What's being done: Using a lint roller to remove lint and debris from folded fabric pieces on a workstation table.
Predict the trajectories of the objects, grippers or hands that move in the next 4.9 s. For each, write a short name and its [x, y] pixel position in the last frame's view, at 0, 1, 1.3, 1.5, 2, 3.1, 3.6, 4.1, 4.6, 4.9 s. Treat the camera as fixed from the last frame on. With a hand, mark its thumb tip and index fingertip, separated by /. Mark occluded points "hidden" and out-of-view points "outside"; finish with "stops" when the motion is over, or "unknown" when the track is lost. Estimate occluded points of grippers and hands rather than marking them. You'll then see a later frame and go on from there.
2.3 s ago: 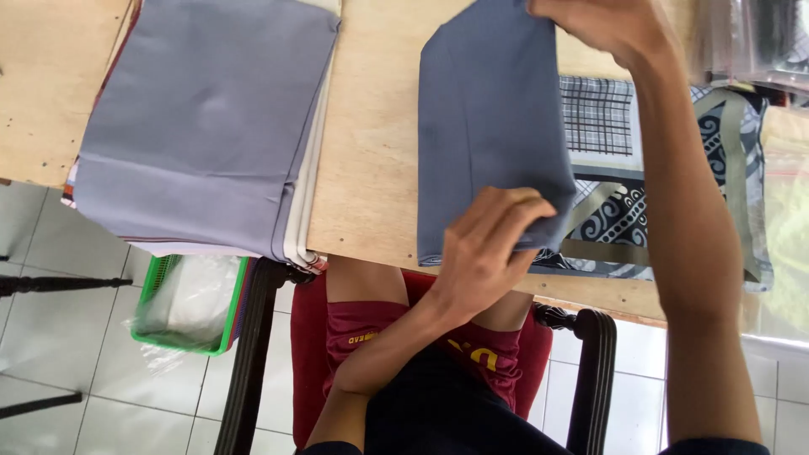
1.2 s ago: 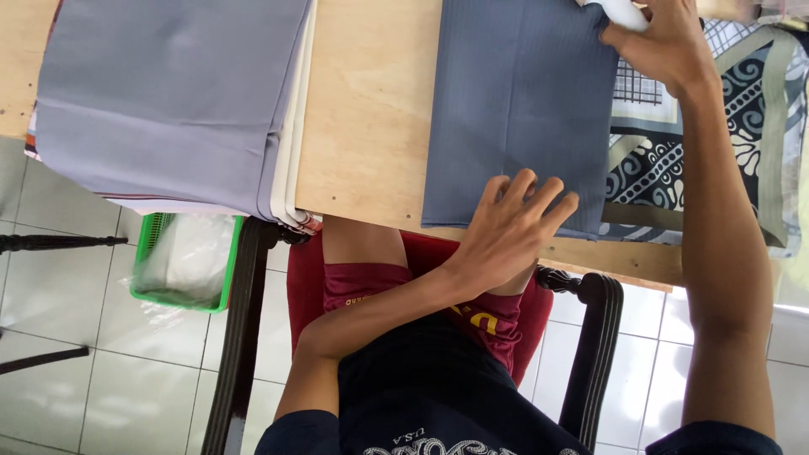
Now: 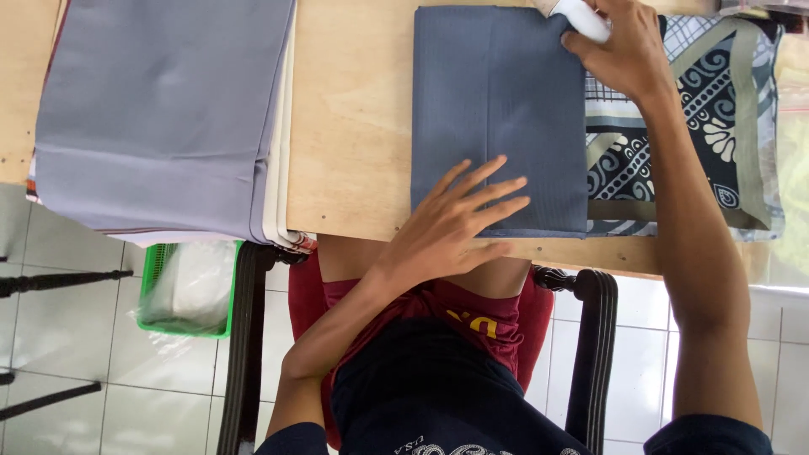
lint roller with white handle: [575, 15] outside [486, 53] [491, 10] [563, 65] [553, 120] [445, 102] outside [460, 82] [437, 182]
left hand: [517, 244]/[528, 197] [528, 265]/[581, 201] [519, 245]/[565, 192] [521, 243]/[566, 192] [522, 260]/[574, 208] [503, 281]/[553, 211] [494, 272]/[542, 207] [483, 240]/[528, 184] outside [488, 41]/[483, 44]
right hand: [571, 35]/[583, 9] [497, 11]/outside [525, 59]/[537, 43] [526, 30]/[544, 3] [609, 82]/[614, 64] [593, 126]/[595, 102] [486, 98]/[485, 80] [480, 16]/[487, 5] [502, 104]/[503, 87] [486, 205]/[473, 181]

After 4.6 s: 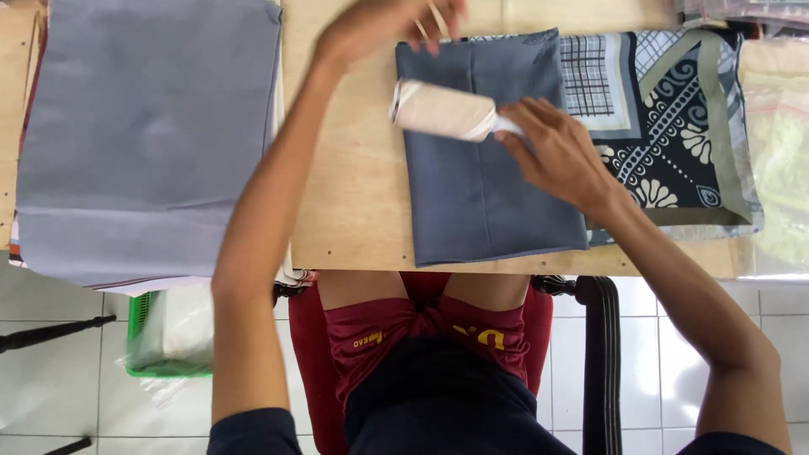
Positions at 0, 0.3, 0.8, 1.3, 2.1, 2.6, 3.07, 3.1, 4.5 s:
lint roller with white handle: [458, 115] [442, 210] [494, 255] [539, 249] [593, 153] [555, 160] [565, 248] [567, 234] [570, 261]
left hand: [447, 5]/[459, 30] [480, 73]/[474, 76] [464, 104]/[471, 97] [489, 202]/[489, 169] [582, 64]/[581, 70] [575, 74]/[573, 65] [575, 77]/[583, 74] [575, 77]/[582, 75] [586, 86]/[589, 84]
right hand: [501, 134]/[500, 117] [492, 229]/[477, 207] [489, 309]/[480, 312] [522, 287]/[517, 290] [631, 170]/[624, 153] [600, 176]/[590, 154] [622, 243]/[600, 225] [627, 229]/[607, 216] [615, 256]/[608, 239]

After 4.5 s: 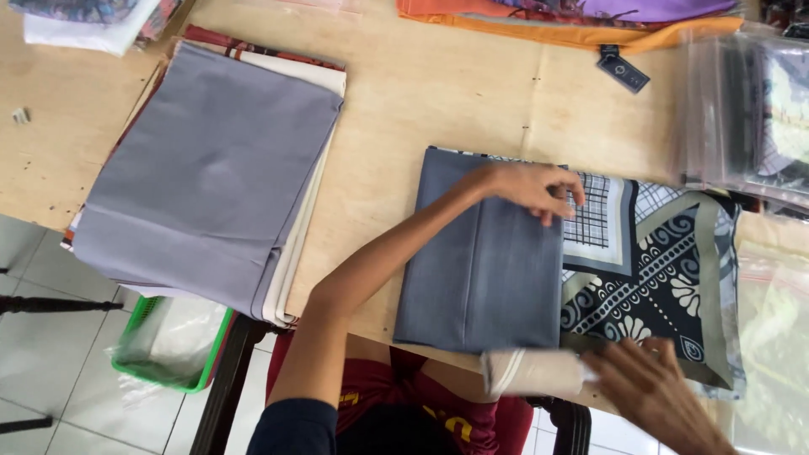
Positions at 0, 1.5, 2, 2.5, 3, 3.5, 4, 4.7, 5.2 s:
lint roller with white handle: [546, 373] [565, 177] [553, 170] [557, 200] [513, 204] [426, 146] [399, 113] [426, 131] [445, 138]
folded patterned fabric with blue-gray backing: [566, 263] [566, 263] [566, 263] [566, 263] [566, 263] [573, 263] [564, 260] [552, 255] [552, 255]
left hand: [577, 217]/[582, 215] [504, 415]/[589, 385] [503, 417]/[587, 385] [502, 415]/[588, 386] [523, 404]/[583, 359] [432, 279]/[406, 267] [409, 282]/[400, 261] [468, 352]/[483, 307] [483, 371]/[517, 327]
right hand: [592, 380]/[586, 361] [596, 197]/[597, 185] [586, 186]/[589, 178] [593, 217]/[595, 206] [554, 218]/[554, 202] [455, 154]/[452, 144] [423, 149]/[427, 147] [472, 154]/[469, 138] [483, 156]/[483, 144]

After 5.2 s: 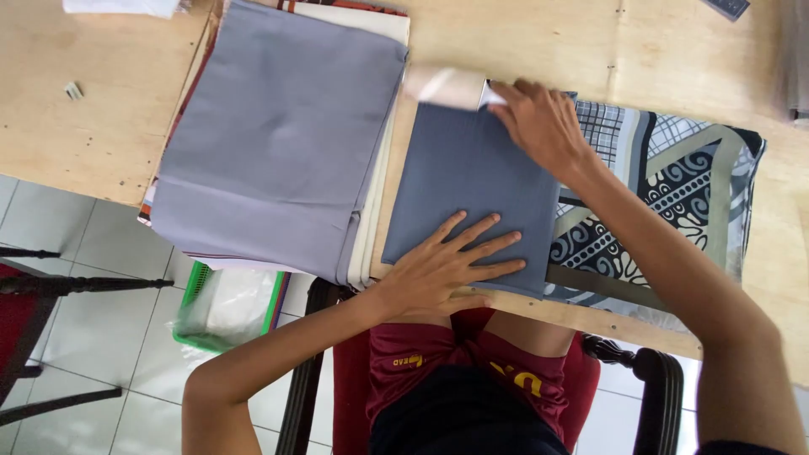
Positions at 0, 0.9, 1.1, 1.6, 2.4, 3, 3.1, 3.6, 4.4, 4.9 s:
lint roller with white handle: [455, 90] [452, 74] [451, 114] [481, 291] [634, 121] [643, 244] [637, 275] [557, 292] [604, 305] [699, 248]
left hand: [495, 304]/[526, 262] [454, 207]/[470, 167] [422, 55]/[438, 63] [490, 129]/[497, 117] [554, 343]/[599, 287] [553, 229]/[554, 176] [544, 241]/[549, 191] [541, 253]/[554, 205] [542, 255]/[556, 206] [569, 196]/[580, 155]
right hand: [493, 105]/[493, 93] [492, 93]/[494, 77] [493, 127]/[492, 110] [536, 297]/[528, 270] [672, 145]/[668, 127] [657, 292]/[630, 279] [630, 323]/[604, 306] [551, 329]/[526, 343] [591, 340]/[577, 353] [692, 290]/[659, 287]

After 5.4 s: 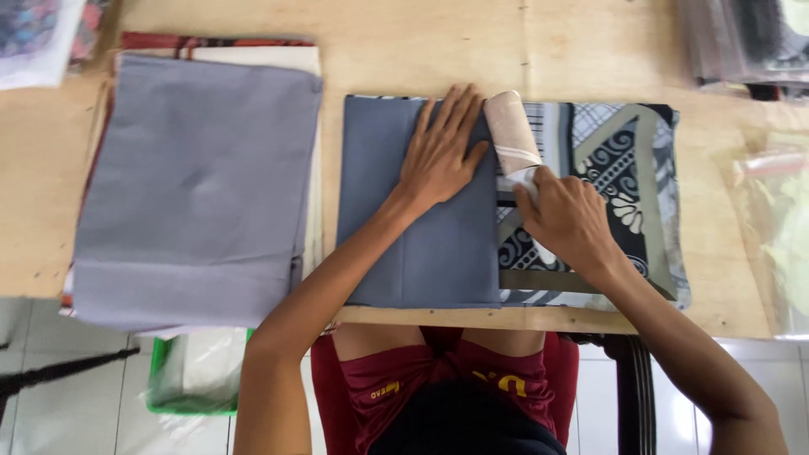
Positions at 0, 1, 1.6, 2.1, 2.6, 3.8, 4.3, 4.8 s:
lint roller with white handle: [517, 152] [624, 154] [629, 227] [618, 256] [594, 286] [595, 292] [612, 299] [650, 310]
left hand: [489, 143]/[482, 98] [489, 142]/[484, 93] [490, 140]/[485, 93] [498, 139]/[500, 88] [509, 177]/[516, 131] stops
right hand: [518, 185]/[539, 196] [607, 185]/[606, 209] [607, 262]/[612, 296] [596, 294]/[596, 306] [572, 316]/[574, 341] [569, 330]/[561, 344] [586, 332]/[577, 343] [620, 341]/[612, 359]

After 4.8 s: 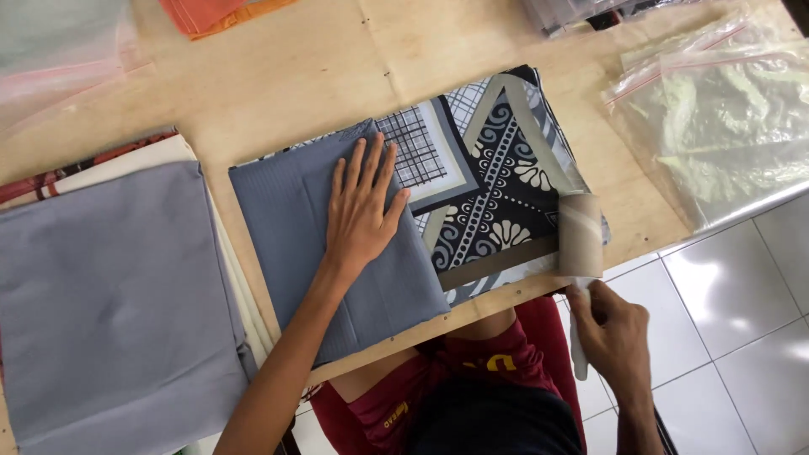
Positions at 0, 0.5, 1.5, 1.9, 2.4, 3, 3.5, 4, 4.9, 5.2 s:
lint roller with white handle: [580, 257] [571, 253] [455, 223] [583, 184] [543, 186] [485, 153] [422, 135] [436, 124] [462, 117] [372, 191]
left hand: [407, 189]/[393, 143] [408, 188]/[396, 144] [395, 182]/[390, 142] [396, 184]/[392, 143] [396, 184]/[393, 143] [387, 180]/[365, 139] [388, 181]/[368, 141] [389, 181]/[370, 141] [465, 250]/[463, 213] [483, 356]/[492, 294]
right hand: [566, 295]/[567, 312] [559, 293]/[566, 304] [470, 260]/[484, 267] [566, 222]/[580, 235] [534, 227]/[550, 237] [486, 190]/[505, 207] [435, 169]/[452, 176] [448, 152]/[466, 166] [487, 151]/[497, 152] [408, 185]/[407, 174]

